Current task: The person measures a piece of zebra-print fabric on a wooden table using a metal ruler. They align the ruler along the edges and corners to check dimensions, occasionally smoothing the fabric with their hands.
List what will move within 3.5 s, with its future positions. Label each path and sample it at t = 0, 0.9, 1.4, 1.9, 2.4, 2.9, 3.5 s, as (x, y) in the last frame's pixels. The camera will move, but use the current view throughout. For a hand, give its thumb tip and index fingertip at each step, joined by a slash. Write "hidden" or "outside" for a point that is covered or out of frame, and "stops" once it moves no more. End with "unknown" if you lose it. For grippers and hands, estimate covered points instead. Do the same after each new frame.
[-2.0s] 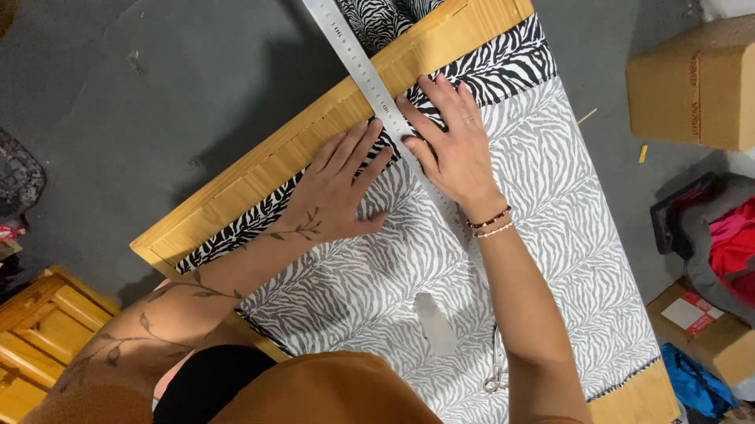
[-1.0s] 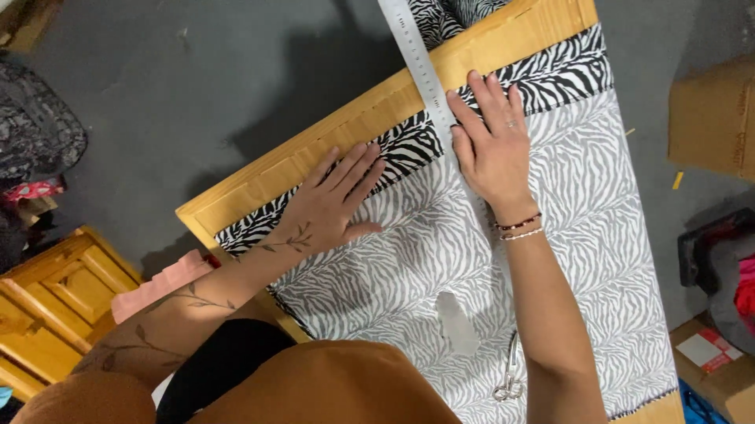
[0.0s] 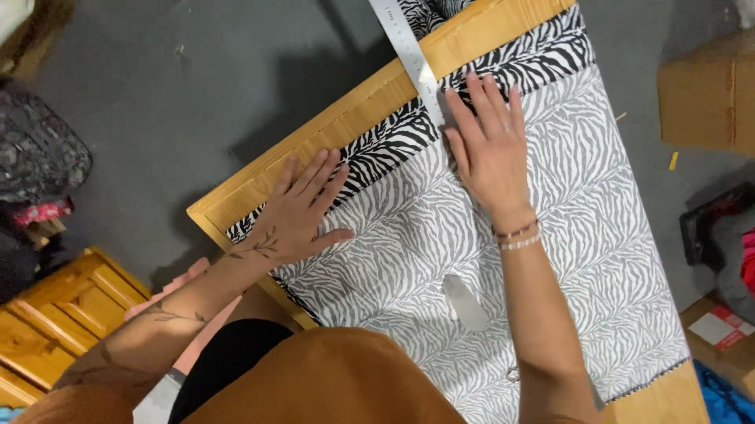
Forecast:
zebra-print fabric piece: (460, 236) (486, 266) (486, 266) (476, 239) (467, 237) (466, 239) (475, 250)
left hand: (354, 234)/(348, 166) (448, 186)/(466, 138) (447, 190)/(455, 136) (449, 188)/(456, 135) (447, 183)/(457, 132) (449, 182)/(460, 130) (445, 190)/(460, 143)
right hand: (447, 127)/(447, 90) (586, 334)/(597, 332) (600, 71)/(575, 110) (586, 4)/(600, 2) (588, 4)/outside (488, 54)/outside (608, 276)/(622, 259)

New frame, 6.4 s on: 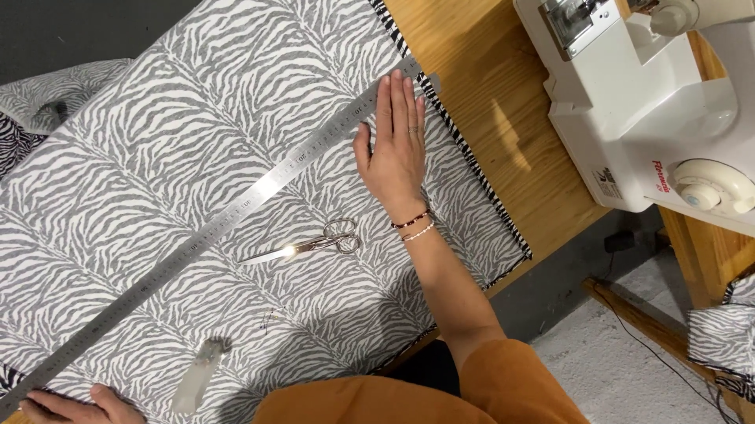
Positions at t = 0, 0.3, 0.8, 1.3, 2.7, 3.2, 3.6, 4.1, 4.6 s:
long metal ruler: (159, 274) (158, 275) (143, 287) (140, 283) (196, 189) (198, 192) stops
zebra-print fabric piece: (248, 218) (248, 218) (248, 218) (248, 218) (248, 218) (201, 245) (182, 273) (140, 318) (59, 396)
left hand: (94, 384)/(31, 392) (89, 385)/(25, 394) (86, 389)/(18, 400) (82, 387)/(14, 399) (53, 412)/(6, 413) (40, 401)/(5, 404) (44, 396)/(18, 396) (53, 394)/(19, 397) (48, 411)/(6, 411)
right hand: (364, 123)/(386, 81) (364, 121)/(386, 81) (365, 117)/(384, 78) (365, 117)/(385, 78) (340, 145)/(343, 138) (332, 149)/(329, 132) (337, 139)/(345, 133) (329, 147)/(326, 116) (327, 149)/(326, 123)

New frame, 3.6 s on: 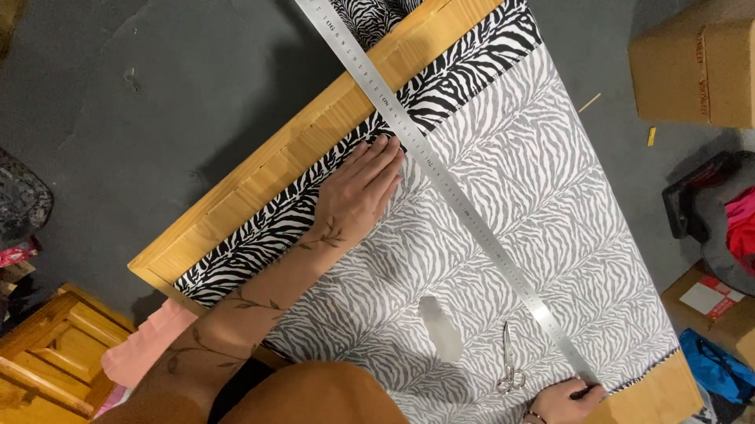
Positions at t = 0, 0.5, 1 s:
left hand: (400, 177)/(403, 151) (390, 175)/(409, 160) (385, 182)/(392, 143)
right hand: (585, 386)/(583, 384) (586, 387)/(599, 379) (587, 387)/(596, 380)

